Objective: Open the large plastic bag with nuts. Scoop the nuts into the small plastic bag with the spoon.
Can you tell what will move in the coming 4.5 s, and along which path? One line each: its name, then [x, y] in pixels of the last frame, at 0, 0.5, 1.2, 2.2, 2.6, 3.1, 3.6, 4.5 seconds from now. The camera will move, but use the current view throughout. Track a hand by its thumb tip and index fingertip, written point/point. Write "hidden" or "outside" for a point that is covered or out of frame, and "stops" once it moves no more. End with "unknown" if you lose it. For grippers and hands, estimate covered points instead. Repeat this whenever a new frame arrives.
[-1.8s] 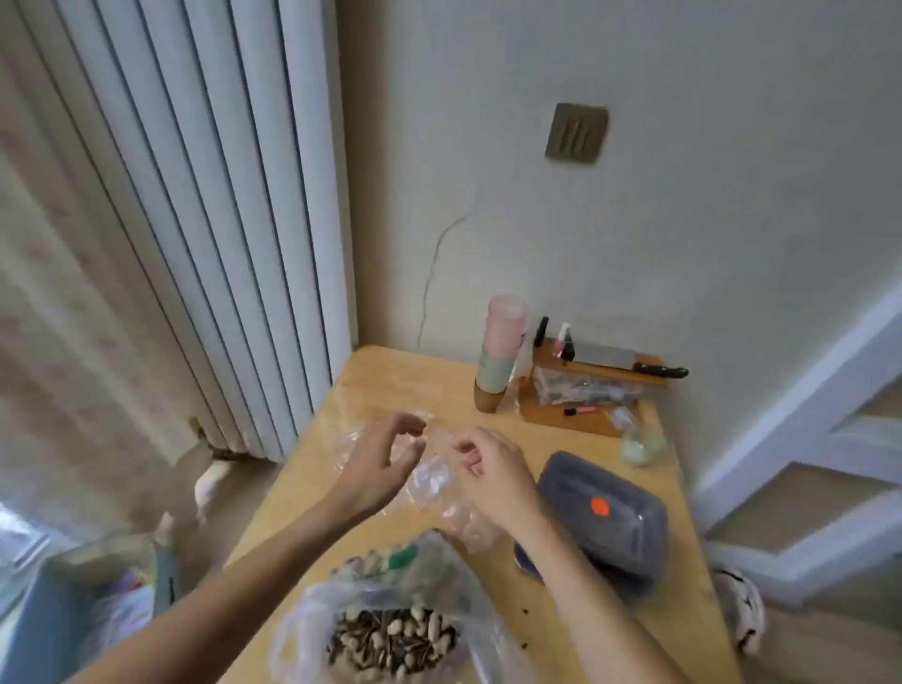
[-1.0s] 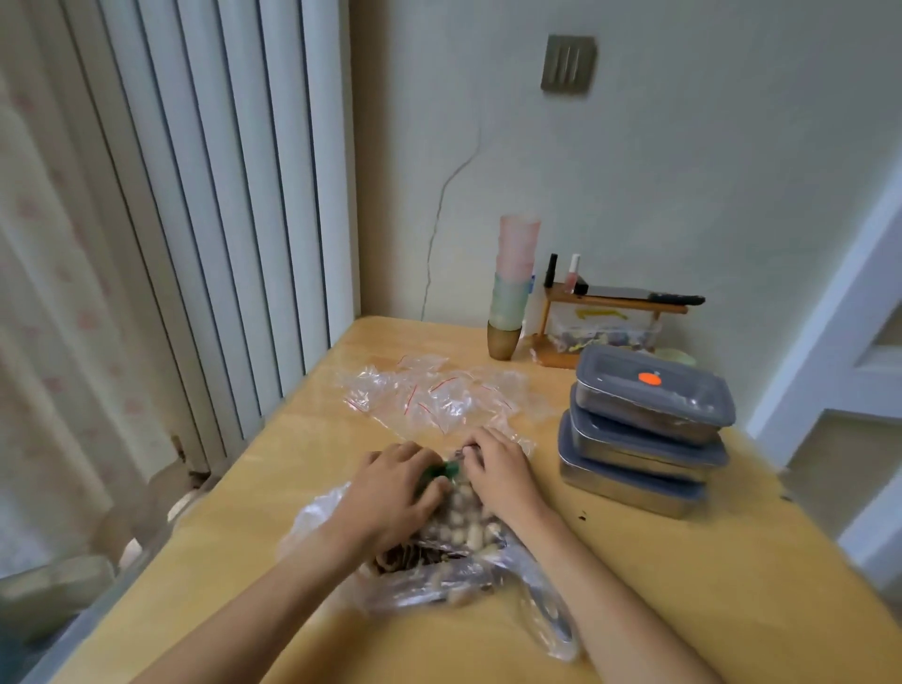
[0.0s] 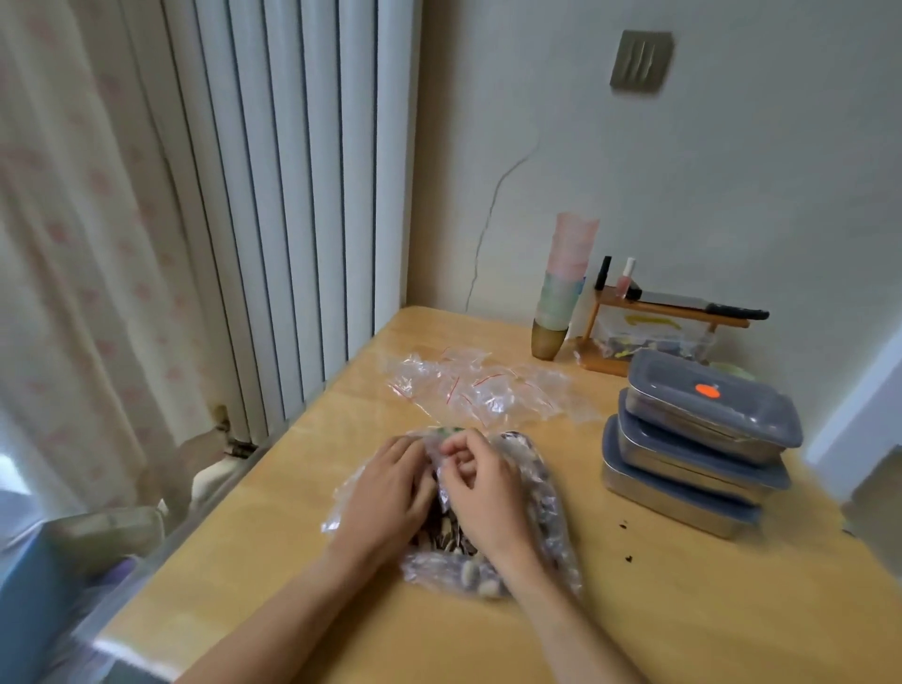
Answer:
large plastic bag of peanuts and seeds: [451, 529] [449, 517] [444, 525] [448, 526] [442, 530] [471, 509] [476, 524] [475, 518]
long metal spoon: [576, 610] [576, 610] [576, 610] [576, 610] [576, 610] [576, 610] [550, 605] [563, 430]
small clear zip bag: [435, 454] [430, 472] [442, 483] [426, 481] [434, 481] [447, 480] [459, 478] [455, 474]
left hand: [429, 469]/[430, 470] [419, 466]/[445, 457] [460, 525]/[453, 446] [445, 494]/[438, 459] [417, 508]/[420, 472] [477, 549]/[488, 502] [452, 491]/[447, 484] [471, 494]/[452, 458]
right hand: [449, 461]/[444, 458] [455, 467]/[447, 464] [452, 477]/[453, 478] [436, 482]/[423, 474] [456, 511]/[460, 514] [582, 503]/[544, 477] [537, 624]/[524, 588] [582, 390]/[565, 427]

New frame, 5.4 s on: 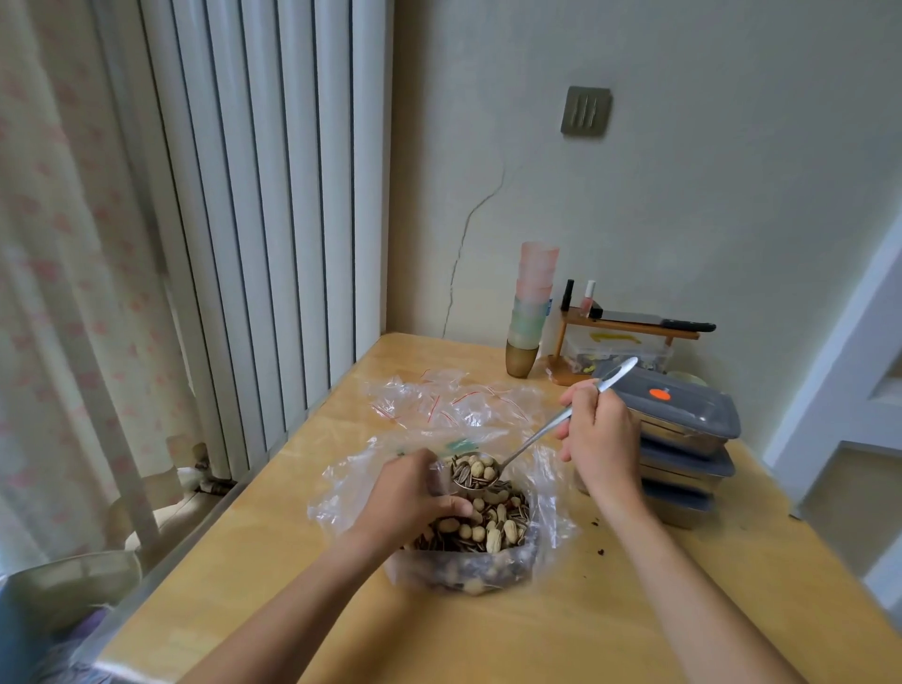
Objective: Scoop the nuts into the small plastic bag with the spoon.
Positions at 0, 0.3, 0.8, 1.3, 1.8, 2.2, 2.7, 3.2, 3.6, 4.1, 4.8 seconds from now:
long metal spoon: [543, 430] [530, 420] [496, 394] [480, 388] [486, 384] [484, 383] [479, 383] [479, 381] [487, 387] [512, 400] [504, 415]
left hand: [477, 507]/[438, 472] [486, 511]/[446, 473] [490, 497]/[451, 458] [494, 502]/[456, 455] [477, 494]/[457, 451] [475, 489]/[455, 445] [476, 486]/[455, 442] [478, 482]/[453, 444] [475, 477]/[448, 441] [461, 470]/[449, 441] [456, 496]/[436, 456]
right hand: [591, 387]/[563, 404] [563, 370]/[540, 393] [500, 339]/[497, 363] [475, 335]/[486, 361] [487, 327]/[493, 349] [483, 327]/[490, 343] [477, 331]/[485, 343] [481, 334]/[486, 343] [498, 336]/[493, 352] [515, 344]/[519, 364] [507, 376]/[507, 408]

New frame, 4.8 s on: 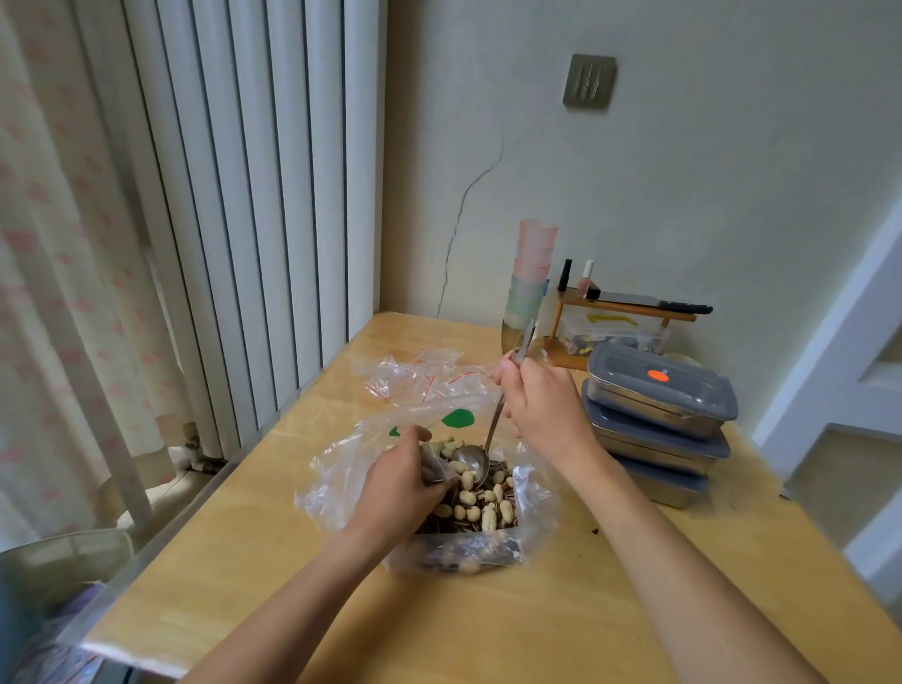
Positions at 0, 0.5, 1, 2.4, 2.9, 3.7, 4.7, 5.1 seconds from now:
long metal spoon: [505, 395] [534, 397] [501, 369] [488, 364] [492, 370] [503, 445] [583, 483] [583, 483]
small clear zip bag: [434, 465] [432, 457] [439, 455] [435, 449] [433, 450] [432, 450] [443, 462] [452, 481]
left hand: [452, 476]/[432, 436] [446, 468]/[427, 430] [465, 468]/[437, 418] [461, 461]/[429, 414] [456, 458]/[424, 413] [457, 460]/[433, 431] [452, 448]/[442, 428] [456, 447]/[444, 442]
right hand: [507, 355]/[505, 388] [566, 347]/[542, 370] [512, 321]/[501, 351] [498, 312]/[496, 331] [505, 318]/[499, 348] [496, 442]/[503, 482] [462, 430]/[472, 438] [467, 447]/[467, 455]

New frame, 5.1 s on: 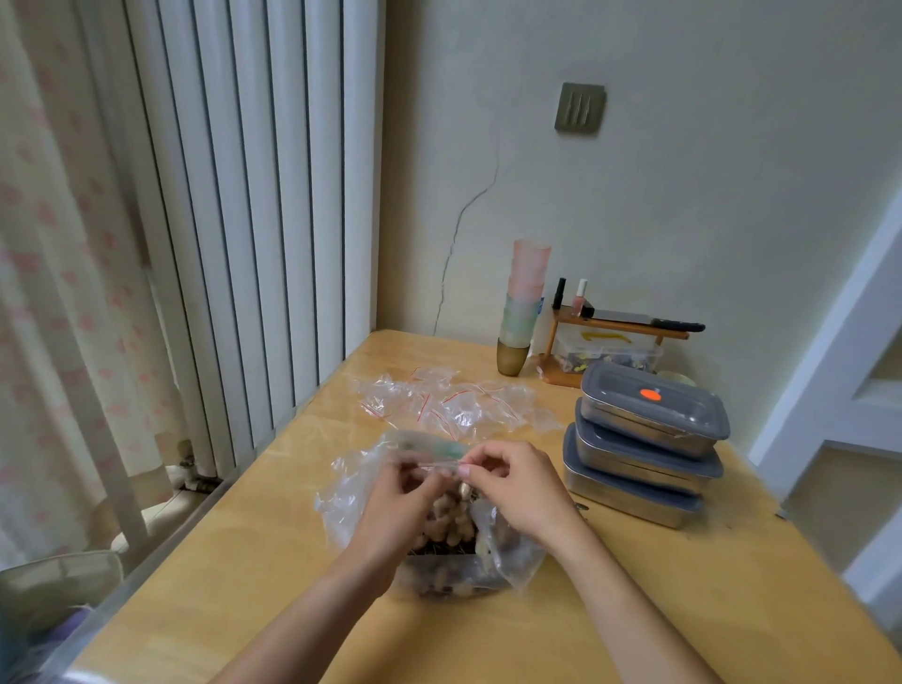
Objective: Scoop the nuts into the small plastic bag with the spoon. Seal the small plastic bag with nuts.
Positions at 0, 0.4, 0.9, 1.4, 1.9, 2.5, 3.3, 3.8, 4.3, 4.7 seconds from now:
small clear zip bag: [445, 502] [451, 499] [450, 472] [448, 483] [452, 490] [452, 491] [450, 496] [454, 494] [449, 496] [458, 501]
left hand: [449, 467]/[438, 462] [445, 475]/[435, 486] [437, 434]/[437, 441] [447, 441]/[449, 455] [448, 448]/[452, 461] [446, 448]/[449, 460] [448, 458]/[448, 469] [449, 455]/[449, 467] [446, 464]/[444, 474] [451, 460]/[451, 474]
right hand: [460, 467]/[460, 475] [465, 463]/[466, 468] [470, 436]/[473, 445] [456, 448]/[463, 452] [457, 457]/[462, 459] [457, 458]/[462, 460] [456, 464]/[460, 468] [462, 457]/[465, 465] stops

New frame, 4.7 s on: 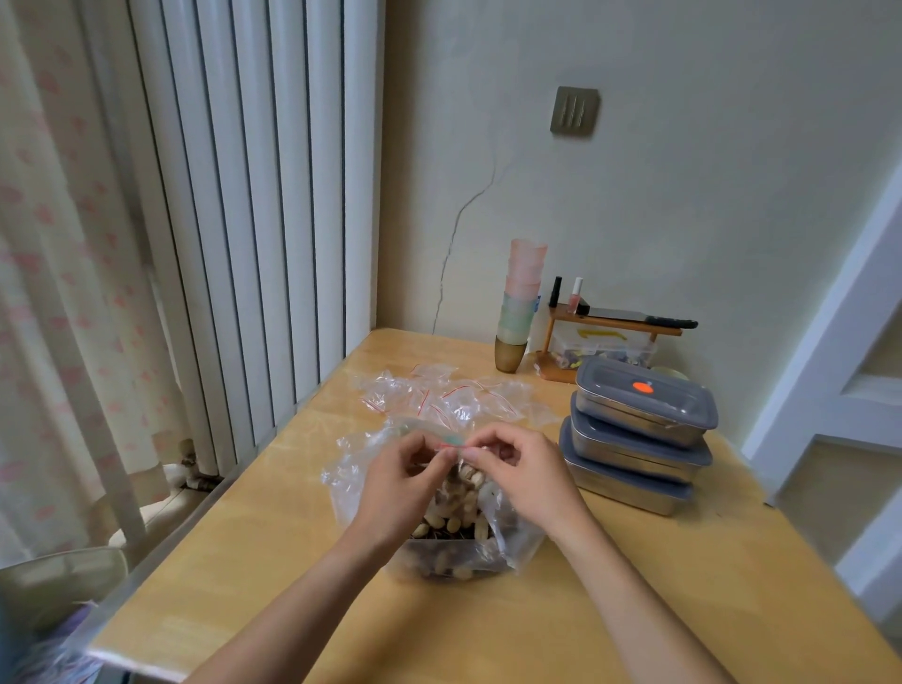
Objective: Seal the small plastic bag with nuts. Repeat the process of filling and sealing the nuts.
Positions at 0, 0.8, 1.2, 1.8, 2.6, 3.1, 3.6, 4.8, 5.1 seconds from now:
long metal spoon: hidden [518, 448] [518, 448] [518, 448] [518, 448] [518, 448] [518, 448] [505, 387] [513, 393]
small clear zip bag: [458, 484] [528, 477] [584, 476] [616, 511] [632, 507] stops
small clear zip bag: hidden hidden hidden hidden [460, 422] [445, 458] [435, 476] [414, 474] [414, 475]
left hand: [451, 449]/[451, 462] [527, 450]/[537, 455] [567, 453]/[574, 462] [445, 485]/[458, 489] [448, 476]/[455, 476] [435, 450]/[443, 438] [451, 477]/[439, 458] [417, 481]/[411, 461] [455, 483]/[400, 471]
right hand: [465, 450]/[466, 455] [540, 456]/[539, 464] [601, 466]/[599, 475] [643, 493]/[646, 484] [472, 435]/[454, 431] [453, 459]/[461, 439] [528, 474]/[529, 470] [498, 341]/[496, 374] [506, 341]/[501, 374]

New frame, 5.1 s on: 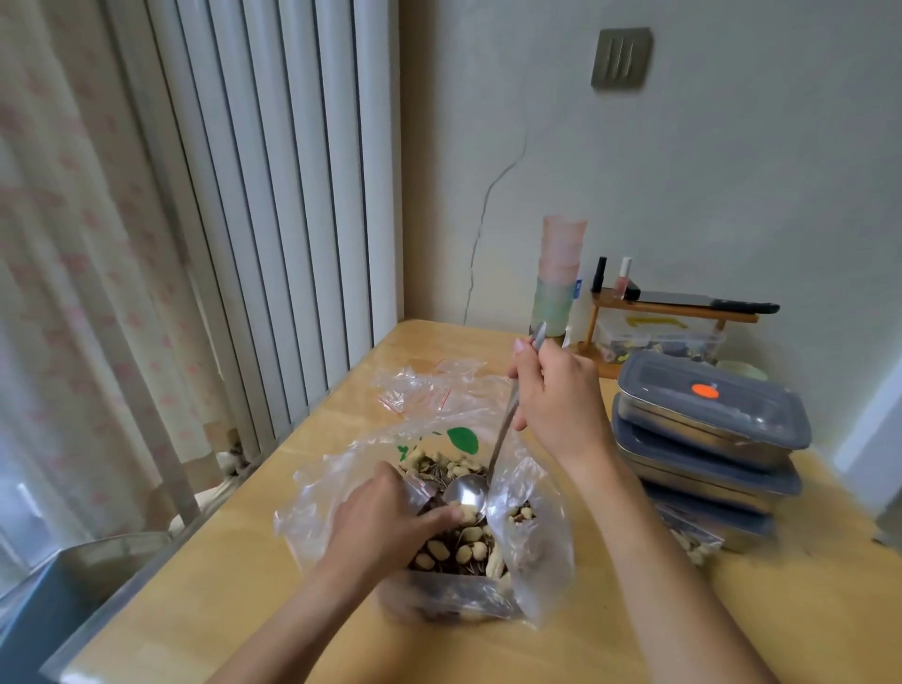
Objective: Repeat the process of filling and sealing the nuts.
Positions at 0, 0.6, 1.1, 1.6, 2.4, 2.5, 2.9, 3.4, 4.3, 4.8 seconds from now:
long metal spoon: [509, 417] [508, 411] [531, 418] [533, 407] [515, 390] [509, 382] [481, 390] [474, 390] [477, 381] [484, 378]
small clear zip bag: [419, 494] [429, 493] [422, 501] [437, 495] [447, 488] [447, 488] [446, 477] [445, 470] [441, 463] [439, 464]
left hand: [466, 505]/[405, 488] [467, 510]/[423, 472] [416, 524]/[401, 486] [460, 511]/[428, 472] [465, 502]/[442, 465] [468, 504]/[444, 474] [472, 484]/[434, 472] [471, 476]/[445, 450] [468, 467]/[446, 437] [464, 471]/[438, 433]
right hand: [524, 338]/[520, 378] [527, 348]/[519, 383] [579, 336]/[563, 371] [578, 324]/[562, 358] [533, 315]/[527, 350] [523, 312]/[522, 349] [476, 317]/[484, 338] [468, 326]/[475, 345] [477, 313]/[488, 338] [483, 309]/[492, 334]

